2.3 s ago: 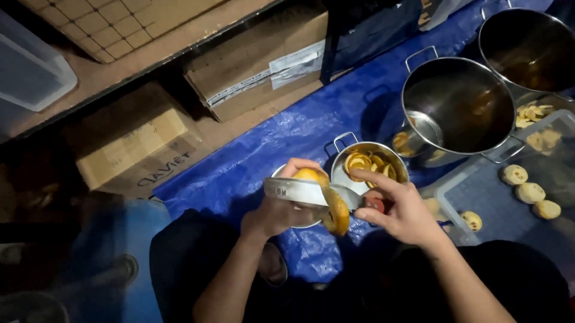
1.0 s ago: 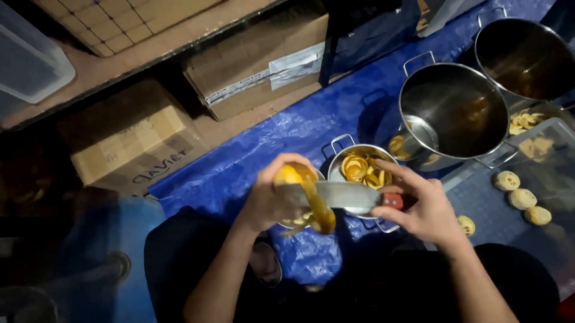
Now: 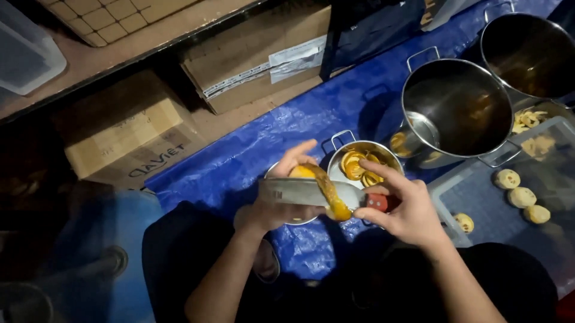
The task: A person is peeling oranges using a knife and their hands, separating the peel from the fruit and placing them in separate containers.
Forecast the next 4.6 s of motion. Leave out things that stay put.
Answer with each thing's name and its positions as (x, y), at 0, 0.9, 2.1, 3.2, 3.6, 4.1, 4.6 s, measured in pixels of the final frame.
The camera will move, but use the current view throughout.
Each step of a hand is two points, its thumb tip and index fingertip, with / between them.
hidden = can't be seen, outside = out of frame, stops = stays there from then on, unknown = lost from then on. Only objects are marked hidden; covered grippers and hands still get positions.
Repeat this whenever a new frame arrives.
partly peeled orange: (306, 184) (299, 181) (301, 185) (294, 172) (301, 181) (302, 175) (297, 177)
knife with red handle: (330, 194) (333, 195) (341, 194) (342, 186) (338, 192) (331, 190) (340, 191)
left hand: (325, 216)/(318, 147) (310, 215)/(313, 158) (315, 215)/(319, 166) (313, 205)/(309, 155) (320, 211)/(316, 162) (321, 208)/(314, 153) (317, 207)/(311, 155)
right hand: (352, 217)/(361, 165) (355, 214)/(358, 170) (360, 215)/(360, 169) (365, 212)/(375, 159) (358, 213)/(365, 163) (354, 212)/(363, 163) (362, 209)/(372, 153)

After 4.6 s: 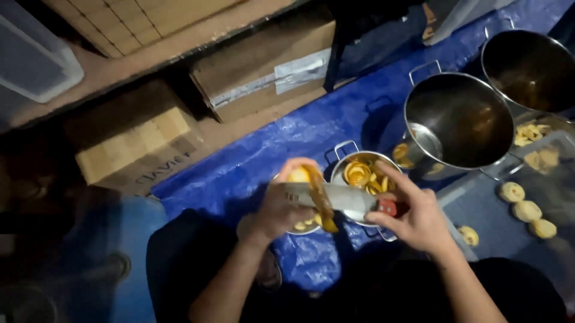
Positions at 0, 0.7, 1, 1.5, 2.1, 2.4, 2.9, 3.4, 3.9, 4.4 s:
partly peeled orange: (301, 184) (305, 188) (304, 192) (303, 182) (300, 182) (300, 184) (303, 191) (309, 194) (307, 184) (300, 181)
left hand: (321, 214)/(315, 163) (323, 214)/(323, 169) (321, 220)/(323, 172) (321, 213)/(317, 161) (314, 213)/(311, 161) (321, 213)/(313, 163) (321, 215)/(319, 171) (325, 216)/(324, 177) (326, 212)/(318, 161) (317, 214)/(310, 162)
right hand: (365, 217)/(375, 162) (359, 219)/(364, 169) (361, 221)/(364, 170) (365, 219)/(373, 162) (370, 217)/(380, 162) (365, 216)/(374, 166) (362, 221)/(365, 170) (360, 219)/(362, 169) (362, 219)/(370, 167) (365, 221)/(373, 170)

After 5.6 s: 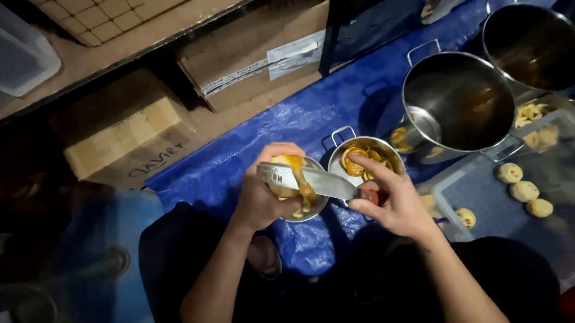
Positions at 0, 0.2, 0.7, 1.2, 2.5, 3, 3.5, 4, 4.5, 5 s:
partly peeled orange: (287, 175) (288, 171) (286, 170) (286, 176) (291, 167) (287, 160) (289, 162) (287, 162) (279, 164) (276, 165)
knife with red handle: (325, 184) (327, 182) (337, 184) (345, 182) (342, 180) (344, 179) (339, 180) (339, 179) (334, 177) (328, 176)
left hand: (305, 198)/(297, 153) (311, 202)/(298, 145) (305, 207)/(299, 150) (305, 206)/(302, 159) (306, 194)/(297, 150) (308, 188)/(289, 137) (310, 187)/(289, 138) (306, 181)/(278, 144) (297, 181)/(271, 143) (293, 183)/(266, 144)
right hand: (351, 204)/(351, 158) (353, 205)/(356, 156) (363, 204)/(372, 154) (372, 203)/(374, 152) (370, 203)/(380, 149) (371, 202)/(382, 152) (367, 200)/(370, 154) (368, 200)/(365, 153) (359, 198)/(353, 154) (352, 200)/(346, 158)

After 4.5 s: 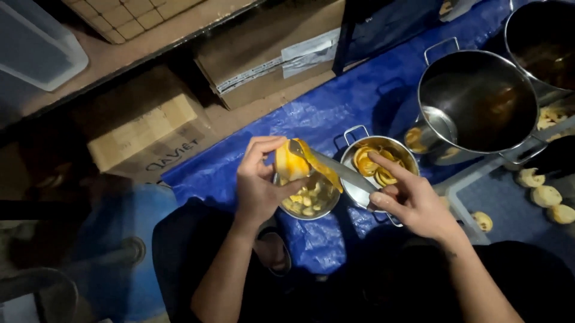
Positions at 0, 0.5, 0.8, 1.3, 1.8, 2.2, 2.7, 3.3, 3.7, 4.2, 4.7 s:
partly peeled orange: (292, 160) (289, 160) (296, 163) (303, 171) (261, 150) (255, 156) (255, 154) (288, 160) (293, 165) (291, 165) (305, 172)
knife with red handle: (346, 174) (340, 173) (337, 172) (328, 166) (317, 166) (340, 180) (377, 178) (354, 181) (346, 188) (355, 190) (345, 192)
left hand: (310, 176)/(284, 138) (306, 179)/(280, 139) (314, 184)/(287, 149) (316, 191)/(294, 151) (280, 164)/(246, 137) (272, 163)/(243, 144) (268, 160)/(241, 142) (304, 185)/(281, 145) (309, 194)/(287, 149) (307, 196)/(286, 150) (316, 197)/(296, 157)
right hand: (371, 196)/(366, 151) (363, 197)/(359, 155) (356, 193)/(352, 155) (350, 188)/(345, 156) (331, 185)/(340, 162) (341, 194)/(352, 166) (390, 193)/(400, 170) (380, 211)/(401, 200) (379, 214)/(397, 204) stops

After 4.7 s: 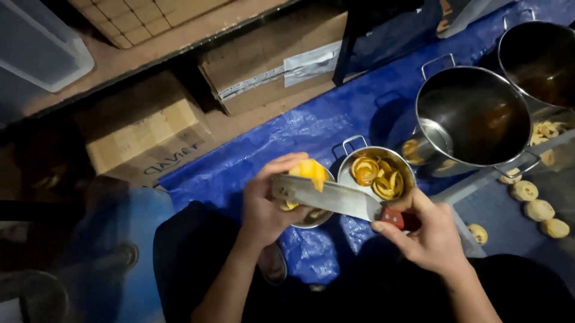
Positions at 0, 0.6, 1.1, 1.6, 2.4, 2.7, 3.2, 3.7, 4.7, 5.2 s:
partly peeled orange: (306, 179) (309, 182) (310, 187) (298, 169) (307, 180) (309, 181) (310, 184) (258, 157) (239, 153) (206, 161)
knife with red handle: (344, 200) (342, 198) (345, 190) (347, 196) (356, 199) (358, 198) (356, 198) (342, 197) (328, 211) (311, 219)
left hand: (316, 205)/(298, 164) (318, 208)/(303, 167) (326, 212)/(310, 167) (312, 194)/(292, 149) (315, 200)/(306, 161) (318, 201)/(309, 162) (321, 210)/(314, 170) (268, 175)/(236, 138) (229, 161)/(224, 142) (190, 169)/(202, 158)
right hand: (375, 225)/(396, 218) (375, 224)/(396, 217) (376, 218)/(389, 206) (380, 223)/(398, 216) (390, 224)/(411, 217) (392, 223)/(413, 218) (389, 221)/(409, 214) (357, 204)/(361, 214) (332, 229)/(343, 225) (321, 230)/(325, 227)

